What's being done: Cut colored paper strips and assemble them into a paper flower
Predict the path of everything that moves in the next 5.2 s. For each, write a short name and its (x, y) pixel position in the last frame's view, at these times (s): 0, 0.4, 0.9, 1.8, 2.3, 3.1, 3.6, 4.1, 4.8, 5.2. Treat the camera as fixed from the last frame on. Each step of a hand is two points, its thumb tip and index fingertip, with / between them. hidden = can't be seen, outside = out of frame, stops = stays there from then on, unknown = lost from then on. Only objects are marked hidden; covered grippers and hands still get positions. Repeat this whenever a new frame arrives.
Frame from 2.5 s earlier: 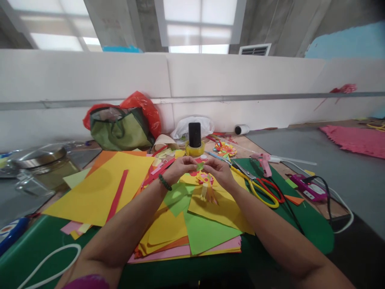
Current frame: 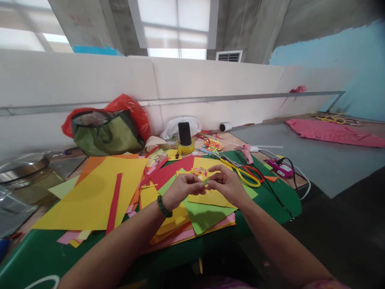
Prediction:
small green paper piece: (205, 184) (205, 185) (204, 186) (199, 174) (196, 172) (198, 172) (198, 172) (203, 178) (209, 187) (210, 188)
red and yellow handled scissors: (241, 169) (241, 169) (241, 169) (243, 169) (249, 166) (244, 215) (243, 215) (251, 179) stops
left hand: (209, 185)/(203, 187) (208, 188)/(202, 190) (209, 191)/(202, 191) (203, 175)/(196, 177) (198, 172)/(192, 172) (200, 172)/(194, 174) (200, 172)/(194, 175) (207, 179)/(201, 180) (212, 190)/(207, 191) (216, 194)/(208, 193)
right hand: (207, 182)/(209, 173) (205, 185)/(206, 172) (205, 182)/(207, 174) (248, 177)/(243, 169) (248, 174)/(246, 162) (267, 219)/(237, 234) (263, 218)/(230, 225) (249, 185)/(247, 176) (212, 189)/(212, 178) (210, 185)/(214, 179)

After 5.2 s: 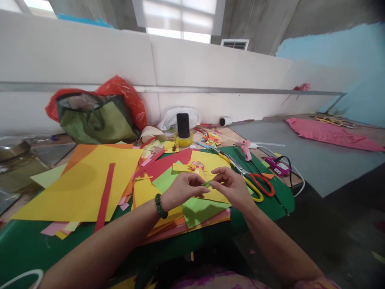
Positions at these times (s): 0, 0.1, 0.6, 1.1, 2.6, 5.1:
small green paper piece: (208, 184) (207, 184) (206, 186) (206, 185) (200, 177) (195, 166)
left hand: (214, 190)/(205, 188) (214, 191)/(205, 188) (211, 191)/(207, 191) (210, 190)/(207, 192) (204, 181)/(199, 181) (196, 165)/(192, 167)
right hand: (208, 181)/(212, 174) (208, 181)/(212, 174) (207, 183)/(212, 174) (207, 182)/(214, 176) (240, 173)/(239, 169) unknown

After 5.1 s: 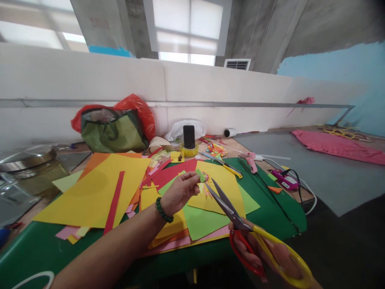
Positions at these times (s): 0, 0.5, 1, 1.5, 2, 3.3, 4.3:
small green paper piece: (200, 176) (203, 178) (204, 182) (205, 185) (208, 191) (205, 188) (203, 183)
red and yellow handled scissors: hidden (244, 228) (238, 227) (236, 229) (236, 232) (259, 187) (259, 187)
left hand: (202, 176)/(198, 178) (204, 179)/(200, 181) (208, 182)/(204, 187) (208, 186)/(205, 190) (211, 189)/(207, 194) (213, 193)/(205, 193) (204, 184)/(203, 187)

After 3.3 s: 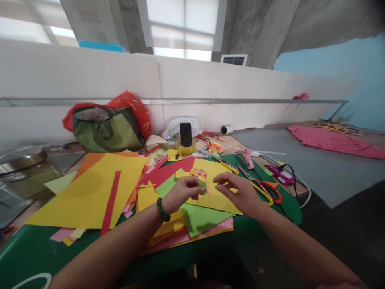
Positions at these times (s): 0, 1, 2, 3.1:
left hand: (210, 190)/(202, 191) (201, 182)/(200, 185) (205, 186)/(204, 188) (207, 187)/(206, 181)
right hand: (216, 185)/(213, 183) (204, 195)/(194, 196) (204, 183)/(206, 177) (208, 184)/(210, 180)

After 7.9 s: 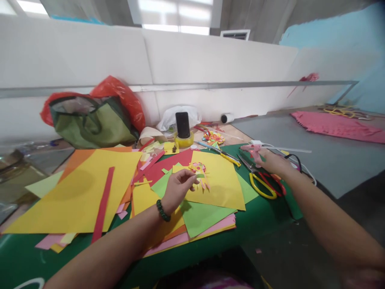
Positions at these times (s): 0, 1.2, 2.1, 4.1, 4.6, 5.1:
small green paper piece: (200, 175) (207, 185) (205, 186) hidden hidden hidden
pink glue gun: (254, 153) (255, 156) (255, 156) (253, 143) (223, 146) (214, 153)
left hand: (201, 176)/(196, 178) (209, 192)/(209, 187) (211, 187)/(205, 190) (189, 189)/(191, 189) (189, 192)/(191, 192) (192, 193)/(193, 193)
right hand: (252, 156)/(255, 157) (207, 183)/(210, 186) (203, 185)/(208, 186) (251, 153)/(254, 155) (219, 164)/(219, 167) (216, 174)/(207, 169)

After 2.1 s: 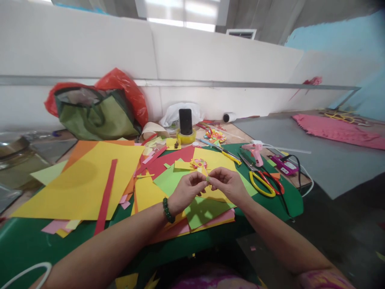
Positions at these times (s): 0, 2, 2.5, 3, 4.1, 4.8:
pink glue gun: (256, 153) (254, 142) (228, 140) (218, 147) (199, 152) (200, 149)
left hand: (213, 181)/(207, 184) (190, 183)/(192, 184) (190, 186)/(192, 187) stops
right hand: (206, 179)/(210, 180) (251, 151)/(255, 153) (222, 159)/(221, 163) (218, 169)/(208, 164) (200, 167)/(193, 156) (199, 163)/(192, 154)

